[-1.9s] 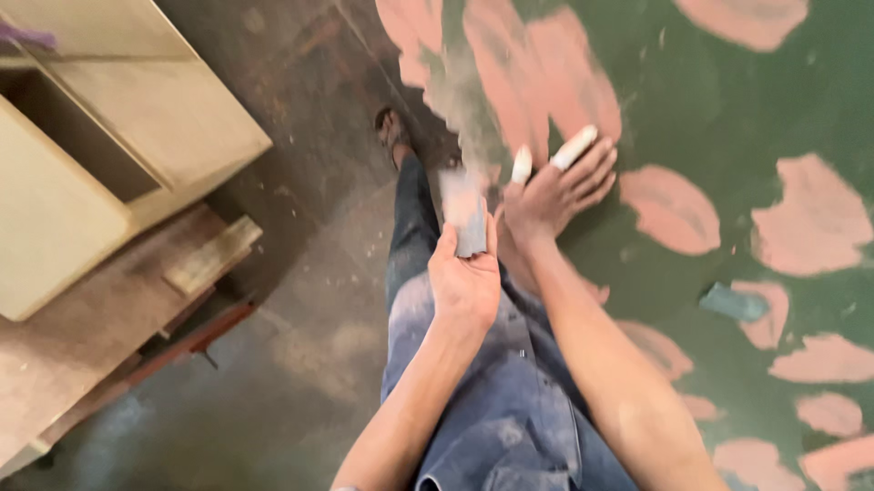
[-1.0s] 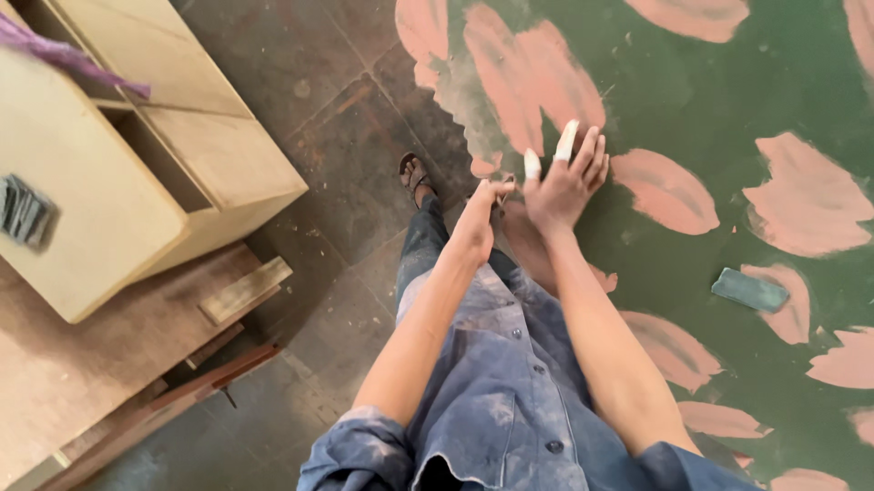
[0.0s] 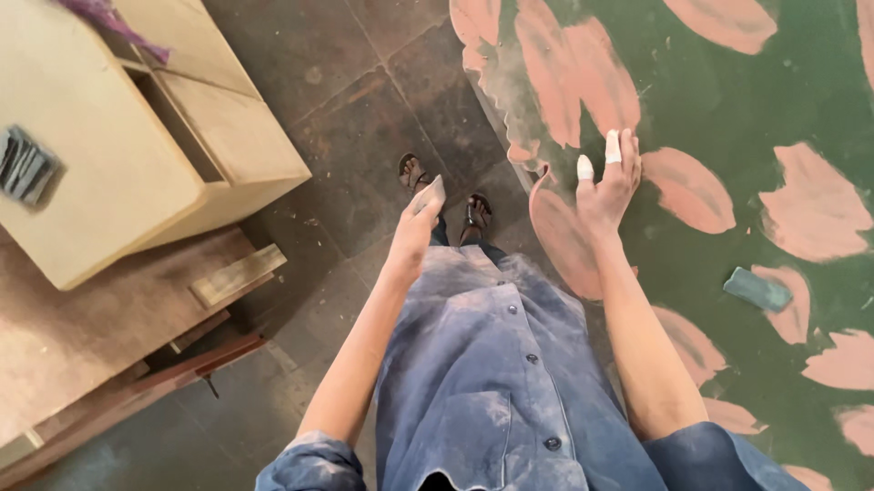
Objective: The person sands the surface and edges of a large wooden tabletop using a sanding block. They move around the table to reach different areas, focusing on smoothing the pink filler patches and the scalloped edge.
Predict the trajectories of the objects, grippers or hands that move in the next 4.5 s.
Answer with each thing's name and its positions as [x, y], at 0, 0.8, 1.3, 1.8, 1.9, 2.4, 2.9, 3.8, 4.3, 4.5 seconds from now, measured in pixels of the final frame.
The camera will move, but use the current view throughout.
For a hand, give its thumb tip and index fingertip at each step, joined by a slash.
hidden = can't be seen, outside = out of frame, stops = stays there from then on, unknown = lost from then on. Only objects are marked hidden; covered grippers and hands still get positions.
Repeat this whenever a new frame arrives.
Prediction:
folded dark gray sandpaper: [432, 195] [465, 189] [461, 170] [437, 165] [439, 156] [479, 115] [448, 140] [468, 119] [476, 133] [471, 133]
left hand: [433, 198]/[438, 182] [448, 224]/[479, 172] [450, 176]/[486, 151] [457, 146]/[468, 145] [494, 117]/[502, 117] [604, 138]/[662, 121] [592, 138]/[640, 125] [581, 137]/[625, 124] stops
right hand: [583, 151]/[614, 121] [475, 192]/[463, 181] [455, 175]/[461, 156] [433, 175]/[451, 161] [435, 165]/[454, 156] [481, 107]/[497, 119] [446, 144]/[463, 143] [466, 105]/[477, 118] [485, 110]/[497, 121] [476, 109]/[485, 134]

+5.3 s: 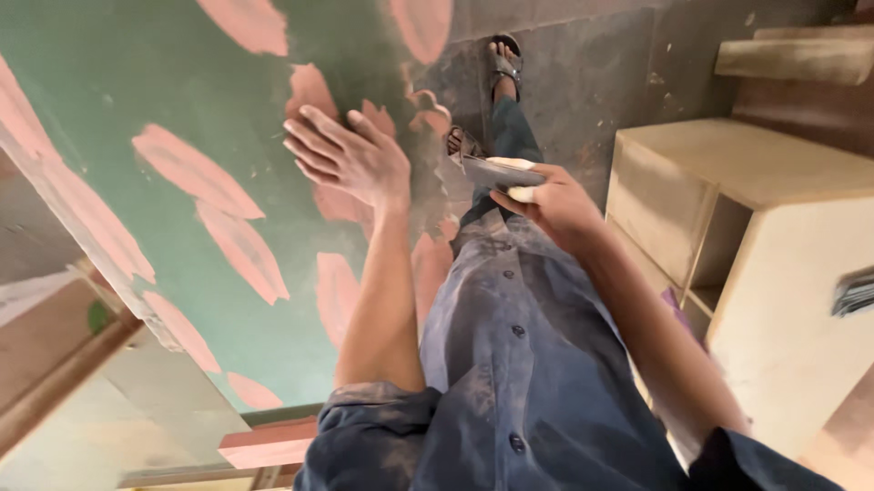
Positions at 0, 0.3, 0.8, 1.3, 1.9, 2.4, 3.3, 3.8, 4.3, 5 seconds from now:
folded dark gray sandpaper: [497, 173] [471, 175] [409, 152] [416, 153] [432, 151] [426, 162] [424, 148] [448, 159] [408, 172] [419, 168]
left hand: [346, 104]/[294, 99] [327, 100]/[273, 94] [319, 101]/[264, 93] [330, 107]/[276, 101] [325, 108]/[270, 100] [318, 107]/[264, 100] [321, 104]/[265, 96] [316, 103]/[263, 95] [318, 101]/[264, 95] [326, 102]/[273, 96]
right hand: [517, 193]/[494, 168] [479, 193]/[458, 174] [419, 159]/[413, 146] [420, 171]/[415, 162] [439, 161]/[432, 149] [430, 178]/[422, 159] [423, 172]/[414, 162] [455, 187]/[447, 172] [438, 198]/[430, 189] [432, 178]/[424, 169]

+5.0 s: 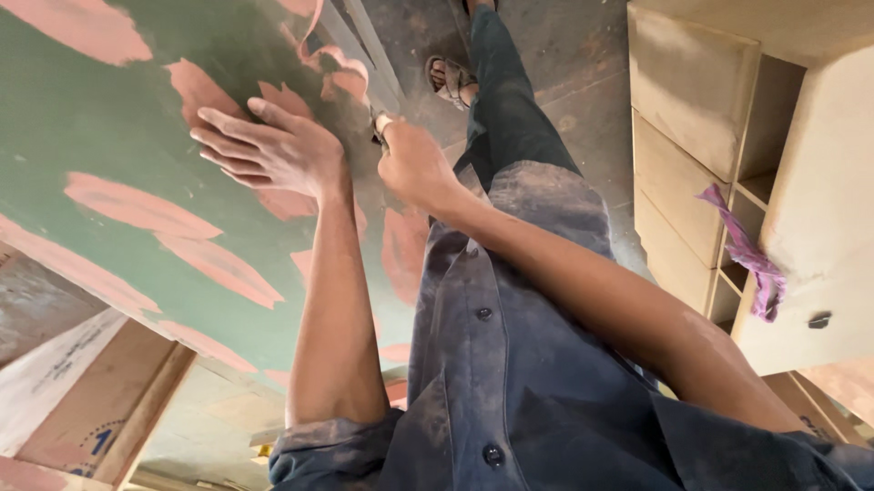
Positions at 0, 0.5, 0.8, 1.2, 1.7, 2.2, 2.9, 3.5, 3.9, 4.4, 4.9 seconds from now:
folded dark gray sandpaper: [377, 130] [385, 139] [448, 103] [403, 100] [421, 112] [373, 31] [410, 52] [405, 46] [413, 42] [454, 87] [399, 54]
left hand: [242, 90]/[182, 101] [249, 90]/[188, 101] [251, 94]/[192, 104] [252, 90]/[191, 101] [254, 89]/[196, 101] [267, 94]/[211, 106] [279, 95]/[226, 108] [284, 92]/[235, 104] [288, 91]/[240, 103] [288, 94]/[238, 107] [274, 95]/[222, 107]
right hand: [394, 138]/[383, 129] [390, 139]/[371, 127] [457, 119]/[437, 98] [395, 120]/[382, 96] [447, 123]/[434, 92] [404, 60]/[385, 38] [415, 74]/[399, 59] [420, 71]/[389, 61] [425, 56]/[410, 50] [472, 89]/[441, 84] [419, 73]/[388, 53]

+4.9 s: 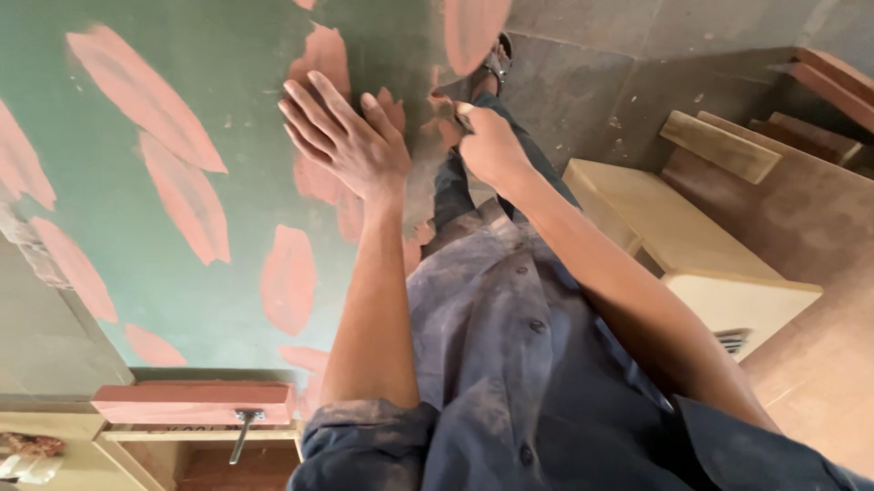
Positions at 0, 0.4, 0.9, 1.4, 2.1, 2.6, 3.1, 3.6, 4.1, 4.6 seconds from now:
folded dark gray sandpaper: [462, 119] [452, 121] [455, 115] [558, 114] [431, 149] [432, 141] [501, 166] [433, 123] [430, 229] [478, 176]
left hand: [359, 89]/[305, 68] [413, 87]/[348, 79] [410, 82]/[346, 70] [438, 141]/[440, 105] [383, 193]/[369, 162] [398, 185]/[384, 153] [437, 143]/[429, 100] [380, 137]/[347, 105] [390, 132]/[372, 101] [458, 175]/[465, 151]
right hand: [470, 142]/[451, 111] [464, 138]/[443, 111] [457, 130]/[434, 96] [561, 132]/[548, 99] [422, 161]/[425, 125] [428, 156]/[425, 147] [508, 175]/[492, 161] [431, 142]/[424, 134] [451, 249]/[448, 248] [473, 192]/[465, 167]

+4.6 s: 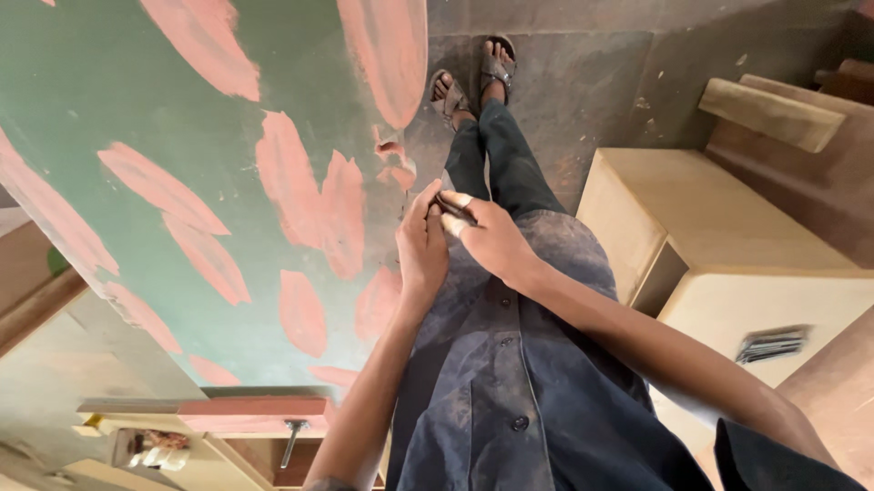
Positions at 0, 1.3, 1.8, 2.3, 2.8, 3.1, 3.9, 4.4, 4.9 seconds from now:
folded dark gray sandpaper: [452, 205] [439, 150] [438, 152] [424, 133] [434, 135] [435, 129] [438, 121] [426, 124] [430, 126]
left hand: [431, 207]/[437, 183] [358, 125]/[319, 103] [362, 123]/[322, 103] [366, 118]/[325, 98] [372, 116]/[331, 95] [371, 116]/[330, 96] [376, 113]/[333, 93] [368, 111]/[326, 90] [366, 112]/[325, 90]
right hand: [447, 221]/[441, 197] [453, 164]/[443, 157] [441, 160]/[436, 137] [427, 156]/[421, 142] [431, 160]/[412, 139] [430, 146]/[413, 127] [449, 138]/[436, 131] [452, 130]/[424, 111] [445, 128]/[412, 115]

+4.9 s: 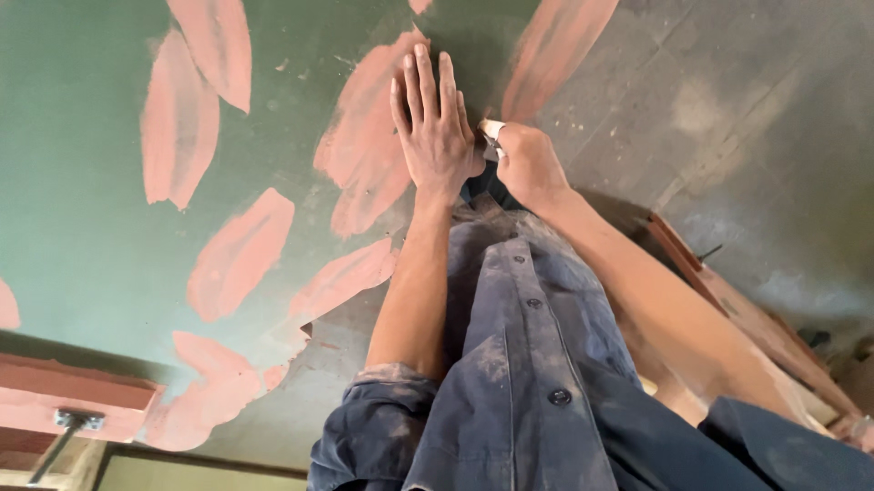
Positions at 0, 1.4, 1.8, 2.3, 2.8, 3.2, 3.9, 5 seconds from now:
folded dark gray sandpaper: [490, 139] [480, 122] [497, 121] [498, 116] [503, 112] [531, 152] [519, 156] [487, 135]
left hand: [456, 93]/[437, 51] [452, 115]/[474, 86] [480, 104]/[468, 95] [469, 107]/[467, 94] [477, 107]/[470, 99] [494, 117]/[502, 103] [505, 165]/[510, 150] [514, 136]/[483, 126]
right hand: [501, 149]/[481, 122] [498, 137]/[501, 133] [506, 126]/[506, 119] [506, 121]/[503, 115] [510, 118]/[505, 109] [558, 140]/[548, 127] [559, 179]/[520, 164] [498, 149]/[493, 128]

